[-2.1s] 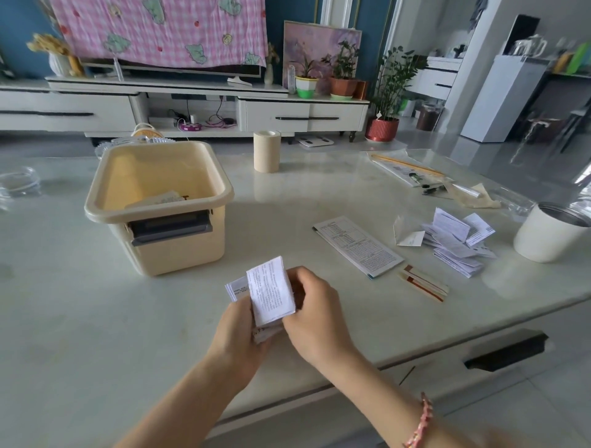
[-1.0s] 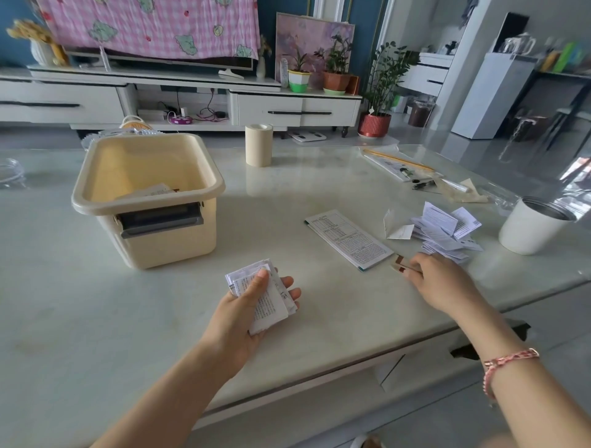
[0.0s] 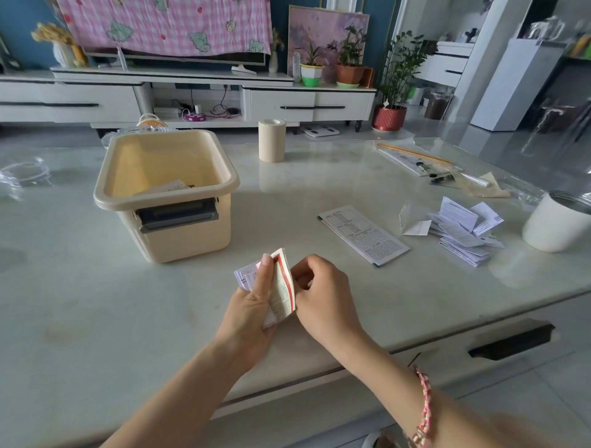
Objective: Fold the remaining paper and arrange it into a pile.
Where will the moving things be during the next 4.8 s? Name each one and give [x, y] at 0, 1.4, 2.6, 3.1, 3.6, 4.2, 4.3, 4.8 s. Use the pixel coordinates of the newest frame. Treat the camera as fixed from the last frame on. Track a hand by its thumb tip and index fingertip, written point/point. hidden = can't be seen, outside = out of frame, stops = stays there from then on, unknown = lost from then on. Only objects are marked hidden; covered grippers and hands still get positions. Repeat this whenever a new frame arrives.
stack of folded paper leaflets: [260, 288] [360, 248] [350, 232] [332, 244] [335, 245] [341, 245] [338, 243] [343, 241]
cream leaflet with red border: [282, 286] [387, 232] [365, 212] [336, 211] [327, 213] [334, 211] stops
white rounded-corner leaflet: hidden [462, 236] [363, 225] [339, 242] [336, 240] [341, 244] hidden hidden
small white folded slip: [415, 222] [415, 222] [415, 222] [415, 222] [392, 217] [362, 221] [352, 237] [351, 243]
left hand: [271, 256]/[298, 269] [403, 246]/[379, 241] [362, 206]/[372, 216] [356, 234]/[359, 245] [336, 220]/[348, 224] [350, 225]/[362, 222] [349, 234]/[370, 230] [351, 217]/[362, 220]
right hand: [282, 268]/[291, 277] [458, 235]/[474, 215] [363, 228]/[360, 231] [347, 232]/[354, 239] [377, 204]/[380, 207] [357, 222]/[354, 209] [346, 230]/[340, 207] [352, 222]/[357, 213]

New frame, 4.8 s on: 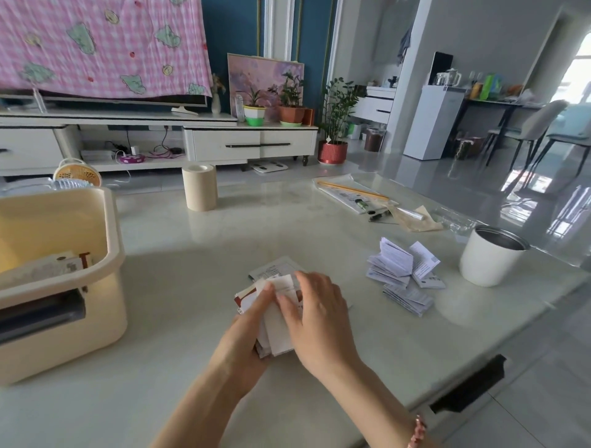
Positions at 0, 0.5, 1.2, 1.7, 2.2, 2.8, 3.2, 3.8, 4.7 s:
stack of folded paper leaflets: [270, 314] [283, 318] stops
small white folded slip: [280, 316] [288, 317] [284, 307] [284, 347] [294, 355] [297, 348] [295, 344] [301, 344] hidden
folded printed leaflet: [408, 298] [405, 299] [354, 303] [279, 320] [284, 316] [280, 314] hidden hidden hidden
folded printed leaflet: hidden hidden [384, 286] [384, 286] [378, 279] [316, 290] [284, 303] [279, 314] [280, 319]
folded printed leaflet: hidden hidden hidden [385, 267] [385, 267] [385, 267] [385, 267] [384, 265] [314, 294]
left hand: [277, 284]/[292, 284] [295, 297]/[305, 293] [291, 295]/[301, 290] [257, 274]/[305, 287] [294, 297]/[303, 290] [292, 293]/[301, 287] [268, 278]/[297, 288] [289, 288]/[302, 291] [290, 289]/[300, 290]
right hand: [277, 292]/[288, 274] [413, 285]/[415, 278] [360, 294]/[354, 306] [283, 302]/[300, 320] [370, 292]/[376, 282] [329, 302]/[313, 290] [296, 294]/[299, 310] [379, 273]/[380, 261] [325, 288]/[321, 285]

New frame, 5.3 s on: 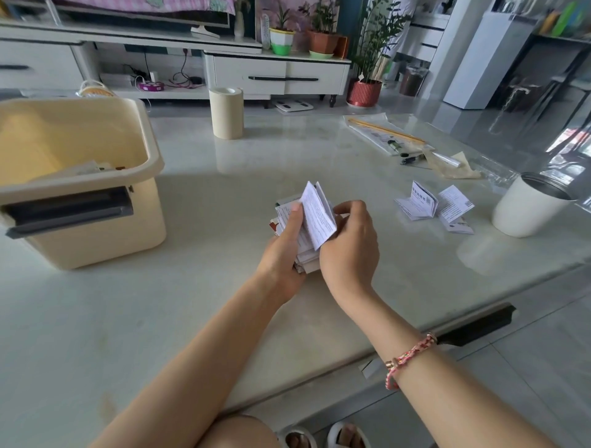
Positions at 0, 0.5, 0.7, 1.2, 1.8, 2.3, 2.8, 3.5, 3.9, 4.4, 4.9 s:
folded printed leaflet: [317, 215] [304, 225] [309, 237] [312, 238] [310, 236] hidden hidden hidden hidden hidden hidden
folded leaflet with bold characters: [418, 201] [418, 201] [418, 201] [413, 201] [356, 185] [292, 224] [291, 224] [301, 231] [296, 229] [286, 218] [285, 217]
folded leaflet with barcode: [454, 203] [454, 203] [454, 203] [454, 203] [454, 203] [454, 203] [454, 203] [437, 199] [331, 216] [318, 227] [319, 222]
left hand: [303, 202]/[324, 213] [324, 220]/[329, 222] [324, 223]/[330, 222] [325, 217]/[329, 216] [321, 221]/[328, 217] [280, 202]/[319, 215] [303, 214]/[322, 215] [308, 213]/[321, 215] [305, 212]/[325, 216] [307, 204]/[333, 222] [301, 205]/[327, 218]
right hand: [337, 219]/[340, 209] [308, 206]/[303, 220] [316, 200]/[312, 223] [403, 216]/[409, 205] [359, 204]/[363, 187] [314, 236]/[297, 225] [324, 237]/[302, 230] [429, 215]/[436, 206] [339, 223]/[338, 197] [313, 224]/[312, 223] [322, 211]/[321, 226]

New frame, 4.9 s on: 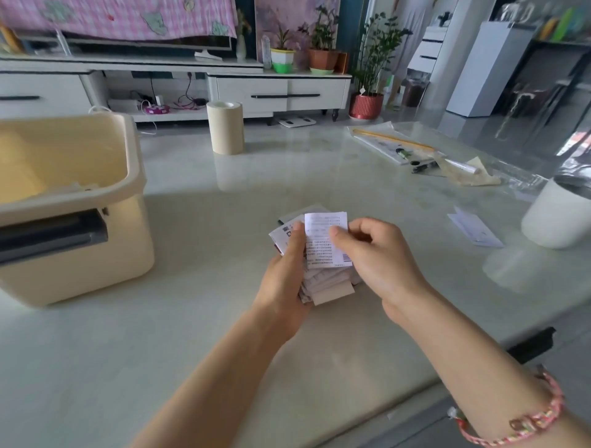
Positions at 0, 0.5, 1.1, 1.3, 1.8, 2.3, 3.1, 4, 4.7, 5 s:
stack of folded paper leaflets: [316, 263] [321, 257] [321, 246] [323, 246] [308, 249] [304, 251] [307, 252] [294, 250] [292, 236] [259, 233]
folded leaflet with bold characters: [288, 236] [304, 230] hidden hidden hidden hidden hidden hidden hidden hidden
folded leaflet with barcode: [327, 239] [336, 243] [332, 252] [333, 260] [336, 267] [323, 255] [320, 259] hidden hidden hidden
folded leaflet with dark logo: [475, 227] [475, 227] [475, 227] [475, 227] [475, 227] [476, 223] [473, 220] [297, 249] [285, 235] [251, 232]
large printed instruction sheet: [305, 212] [305, 212] [305, 212] [305, 212] [305, 212] [305, 212] [305, 212] [305, 212] [305, 212] [316, 230]
left hand: [306, 221]/[336, 235] [336, 228]/[326, 221] [308, 217]/[287, 194] [339, 214]/[325, 216] [327, 230]/[332, 231] [315, 224]/[322, 227] [322, 227]/[326, 228] [297, 222]/[315, 228] [300, 215]/[314, 227] [266, 211]/[270, 214]
right hand: [329, 227]/[330, 244] [323, 262]/[310, 246] [300, 262]/[308, 235] [308, 254]/[306, 224] [307, 257]/[305, 261] [444, 241]/[471, 235] [470, 225]/[497, 238] [307, 246]/[322, 266] [282, 247]/[289, 258] [310, 237]/[314, 230]

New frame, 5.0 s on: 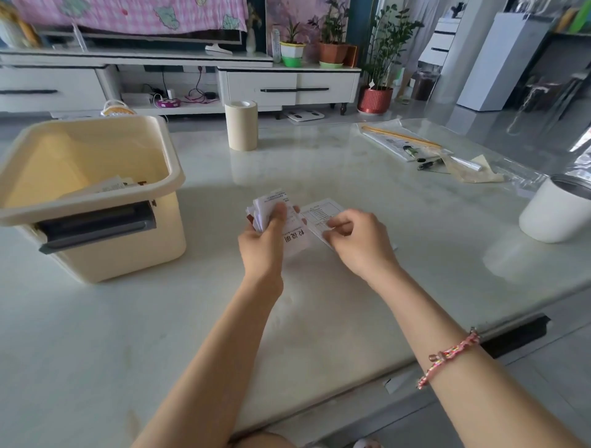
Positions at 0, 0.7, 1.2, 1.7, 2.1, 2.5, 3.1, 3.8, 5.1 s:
stack of folded paper leaflets: [279, 224] [295, 227] [307, 235] [332, 226] [327, 245] [331, 248] [313, 288] [113, 314] [170, 317]
folded leaflet with dark logo: [283, 222] [300, 226] [313, 234] [341, 231] [335, 253] [327, 284] [305, 364] outside hidden
large printed instruction sheet: [331, 222] [314, 210] [301, 212] [326, 214] [328, 229] [327, 222] [267, 264] outside hidden
cream plastic storage bin: [98, 196] [98, 196] [98, 196] [98, 196] [98, 196] [98, 196] [98, 196] [98, 196] [52, 325]
left hand: [285, 205]/[289, 208] [299, 203]/[294, 205] [296, 210]/[280, 211] [299, 205]/[305, 196] [305, 208]/[308, 217] [312, 220]/[318, 226] [317, 249]/[330, 261] [90, 271]/[112, 256] [6, 227]/[69, 234]
right hand: [323, 228]/[326, 222] [327, 219]/[319, 219] [303, 238]/[290, 228] [345, 229]/[346, 211] [323, 256]/[338, 257] [313, 261]/[319, 250] [298, 288]/[279, 278] [125, 306]/[124, 298] [126, 319]/[146, 321]

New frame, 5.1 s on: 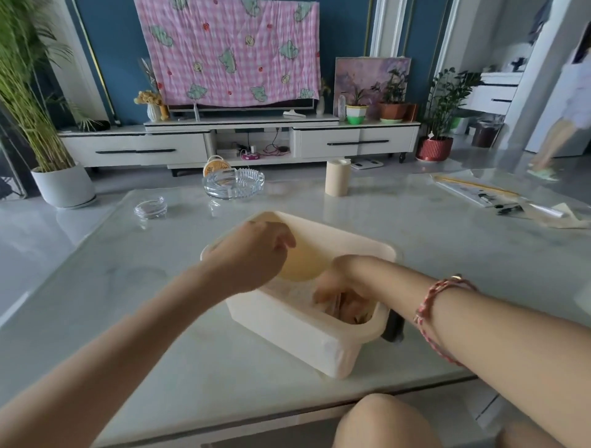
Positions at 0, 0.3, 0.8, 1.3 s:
stack of folded paper leaflets: [337, 303] [331, 317] [330, 310] hidden
left hand: [283, 237]/[299, 244] [303, 310]/[311, 298] [311, 295]/[315, 277] [257, 241]/[264, 246]
right hand: [316, 300]/[317, 306] [316, 305]/[338, 311] [299, 272]/[315, 284] [268, 295]/[264, 285]

